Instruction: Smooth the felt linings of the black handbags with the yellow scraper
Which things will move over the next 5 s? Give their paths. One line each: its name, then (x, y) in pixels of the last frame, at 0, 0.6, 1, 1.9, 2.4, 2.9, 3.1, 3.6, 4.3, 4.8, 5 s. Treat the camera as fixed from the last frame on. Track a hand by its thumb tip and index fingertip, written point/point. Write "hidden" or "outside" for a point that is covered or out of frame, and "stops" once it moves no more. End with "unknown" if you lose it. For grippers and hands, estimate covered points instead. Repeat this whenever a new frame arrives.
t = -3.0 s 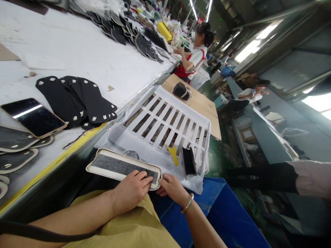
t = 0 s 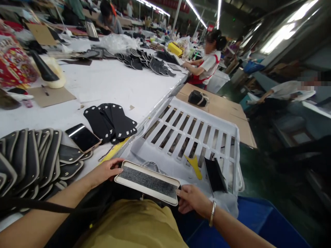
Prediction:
black handbag with grey felt lining: (148, 183) (146, 186) (148, 187) (148, 186) (147, 187) (147, 187) (147, 188) (144, 190) (147, 188) stops
left hand: (124, 169)/(125, 161) (131, 167)/(134, 167) (127, 169)/(131, 171) (125, 166)/(129, 169) (128, 169)/(129, 173) (126, 167)/(134, 166) (125, 167)/(131, 168) (125, 170)/(129, 174) unknown
right hand: (173, 189)/(178, 196) (177, 184)/(178, 188) (176, 185)/(178, 191) (178, 184)/(178, 190) (179, 188)/(177, 191) (179, 187)/(175, 186) (178, 188)/(175, 191) (177, 187)/(177, 191) (171, 194)/(172, 189) (174, 183)/(172, 189) (172, 181)/(170, 188)

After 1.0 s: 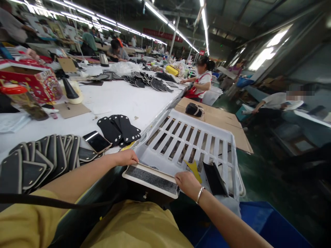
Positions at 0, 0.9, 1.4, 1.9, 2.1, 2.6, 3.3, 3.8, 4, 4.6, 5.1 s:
right hand: (176, 178)/(177, 184) (177, 177)/(178, 183) (178, 180)/(177, 184) (178, 179)/(175, 180) (177, 180)/(175, 183) (176, 179)/(177, 184) (172, 185)/(172, 182) (174, 175)/(173, 182) (172, 174)/(171, 182) (168, 176)/(163, 175) (161, 172)/(155, 173)

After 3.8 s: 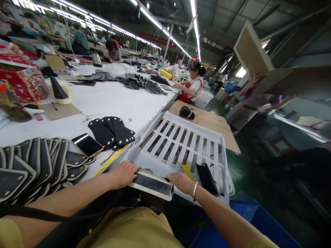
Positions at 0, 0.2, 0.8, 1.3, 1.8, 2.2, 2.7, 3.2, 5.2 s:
black handbag with grey felt lining: (145, 183) (146, 184) (146, 184) (146, 183) (144, 181) (144, 183) (145, 181) (144, 180) (143, 189)
left hand: (136, 175)/(138, 170) (143, 178)/(148, 172) (147, 175)/(151, 176) (141, 177)/(149, 176) (145, 174)/(147, 176) (144, 181)/(149, 176) (132, 180)/(142, 171) (129, 173)/(138, 168) (139, 182)/(145, 172)
right hand: (168, 178)/(167, 185) (166, 177)/(165, 185) (162, 179)/(157, 178) (155, 176)/(149, 177) (157, 167)/(151, 174) (158, 177)/(152, 177) (147, 173)/(141, 174) (143, 169)/(137, 172) (143, 181)/(142, 181)

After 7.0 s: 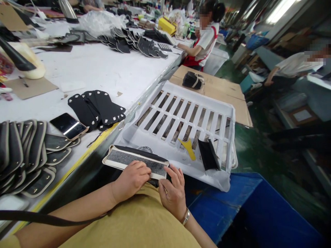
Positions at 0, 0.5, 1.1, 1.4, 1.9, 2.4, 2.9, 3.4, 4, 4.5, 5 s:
left hand: (150, 177)/(149, 181) (151, 176)/(149, 177) (151, 177)/(149, 176) (148, 180)/(148, 178) (137, 174)/(136, 174) (137, 173)/(133, 176) (137, 171)/(135, 172) (135, 169)/(134, 171) (121, 166)/(119, 169) (119, 163)/(120, 166) (111, 162)/(114, 160)
right hand: (164, 182)/(159, 184) (162, 181)/(160, 184) (163, 180)/(161, 172) (159, 191)/(153, 179) (155, 190)/(151, 178) (154, 187)/(150, 176) (151, 186)/(147, 175) (145, 184)/(141, 171) (141, 179)/(138, 168) (136, 176)/(134, 165) (120, 173)/(122, 159)

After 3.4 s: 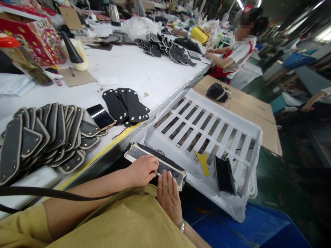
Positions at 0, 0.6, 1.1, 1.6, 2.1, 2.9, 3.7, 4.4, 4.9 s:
left hand: (154, 172)/(154, 175) (143, 167)/(141, 168) (141, 163)/(141, 166) (135, 161)/(138, 159) (131, 157)/(129, 160) (126, 151)/(126, 154) (125, 158)/(128, 153) (150, 181)/(162, 157) (166, 185)/(175, 167)
right hand: (162, 190)/(160, 176) (157, 184)/(157, 172) (153, 179)/(153, 167) (139, 173)/(143, 159) (136, 176)/(139, 163) (134, 169)/(135, 157) (142, 172)/(139, 159) (187, 199)/(194, 188) (183, 192)/(180, 186)

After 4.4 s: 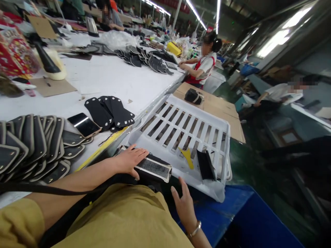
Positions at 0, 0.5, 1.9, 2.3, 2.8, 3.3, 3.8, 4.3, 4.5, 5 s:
yellow scraper: (187, 156) (187, 156) (184, 154) (184, 155) (186, 173) (179, 183) (184, 176) (175, 178) stops
left hand: (141, 178)/(150, 155) (155, 179)/(162, 162) (159, 182)/(165, 160) (162, 180)/(167, 162) (162, 181)/(168, 163) (162, 180)/(168, 164) (175, 176)/(168, 170) (169, 174)/(169, 173) (164, 174)/(173, 173) (165, 172)/(172, 171)
right hand: (174, 188)/(179, 177) (171, 184)/(168, 179) (187, 155)/(190, 153) (185, 160)/(190, 153) (187, 165)/(183, 171) (181, 177)/(177, 178) (190, 170)/(185, 174) (182, 170)/(181, 179) (181, 170)/(181, 177) (180, 167)/(179, 176)

